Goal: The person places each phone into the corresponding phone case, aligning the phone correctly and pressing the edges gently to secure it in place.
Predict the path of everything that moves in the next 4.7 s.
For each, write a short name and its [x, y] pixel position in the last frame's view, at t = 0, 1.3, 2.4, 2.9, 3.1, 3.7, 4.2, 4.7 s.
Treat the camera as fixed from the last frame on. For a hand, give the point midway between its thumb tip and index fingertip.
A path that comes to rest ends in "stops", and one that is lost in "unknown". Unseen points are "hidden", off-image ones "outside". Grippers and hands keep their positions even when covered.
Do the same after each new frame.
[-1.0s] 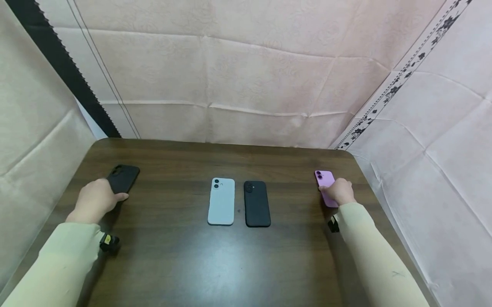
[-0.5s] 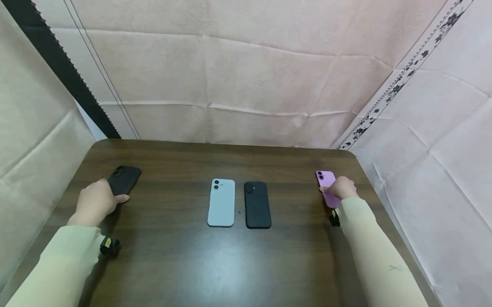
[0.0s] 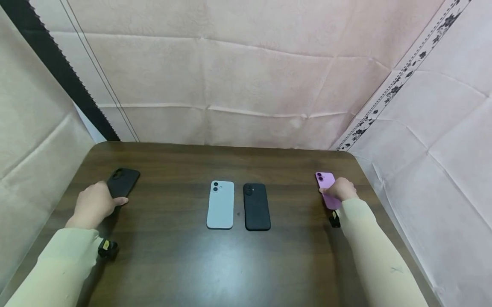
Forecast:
black phone case: [120, 185] [119, 185] [127, 192] [147, 187] [156, 188] [173, 190] [187, 191] [199, 192]
purple phone: [328, 190] [328, 188] [315, 185] [294, 182] [287, 183] [273, 187] [259, 188] [248, 191]
left hand: [114, 194] [111, 192] [116, 183] [134, 181] [143, 182] [162, 185] [176, 186] [187, 188]
right hand: [327, 190] [328, 187] [318, 182] [298, 179] [292, 179] [278, 183] [264, 185] [254, 187]

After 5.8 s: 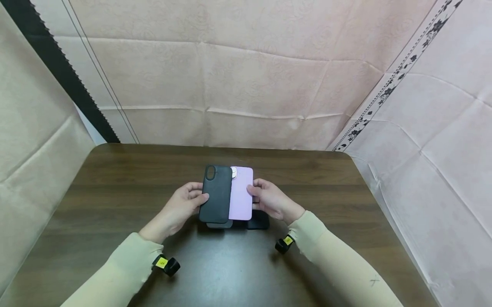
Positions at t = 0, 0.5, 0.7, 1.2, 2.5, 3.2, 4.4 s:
black phone case: [216, 194] [219, 194] [221, 195] [225, 196] [226, 200] [230, 191] [222, 209]
purple phone: [240, 194] [238, 194] [239, 195] [241, 196] [226, 200] [230, 191] [222, 209]
left hand: [205, 190] [208, 193] [211, 194] [214, 196] [217, 200] [216, 197] [211, 182]
right hand: [244, 187] [241, 188] [239, 188] [237, 189] [232, 193] [237, 186] [227, 201]

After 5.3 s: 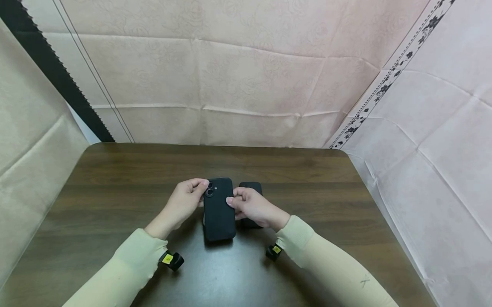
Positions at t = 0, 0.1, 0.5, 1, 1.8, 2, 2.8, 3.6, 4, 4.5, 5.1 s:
black phone case: [220, 209] [220, 209] [220, 206] [220, 209] [221, 212] [221, 213] [220, 216] [224, 201] [223, 196] [218, 189] [218, 189]
purple phone: [220, 209] [220, 209] [220, 206] [220, 209] [221, 212] [221, 213] [220, 216] [224, 201] [223, 196] [218, 189] [218, 189]
left hand: [208, 183] [208, 183] [209, 185] [211, 189] [213, 189] [213, 190] [210, 186] [214, 196] [211, 191] [206, 186] [206, 187]
right hand: [226, 202] [226, 202] [226, 198] [227, 186] [230, 189] [230, 190] [226, 192] [235, 181] [230, 189] [224, 199] [225, 199]

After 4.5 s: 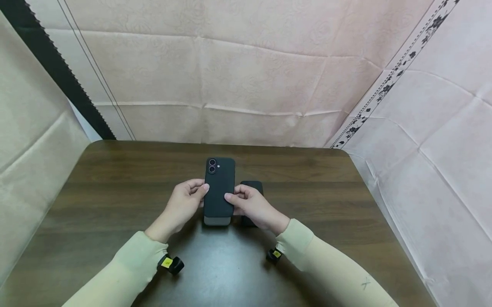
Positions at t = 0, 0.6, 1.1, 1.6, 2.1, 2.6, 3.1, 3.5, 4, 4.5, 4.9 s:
black phone case: [219, 188] [220, 187] [221, 179] [218, 177] [218, 180] [222, 188] [219, 190] [219, 196] [210, 200] [190, 198] [181, 201]
purple phone: [219, 188] [220, 187] [221, 179] [218, 177] [218, 180] [222, 188] [219, 190] [219, 196] [210, 200] [190, 198] [181, 201]
left hand: [207, 185] [208, 185] [210, 193] [207, 191] [207, 192] [211, 199] [209, 196] [209, 201] [197, 192] [176, 191] [169, 194]
right hand: [225, 198] [226, 197] [227, 190] [224, 200] [224, 202] [230, 191] [226, 190] [229, 188] [221, 192] [202, 192] [190, 195]

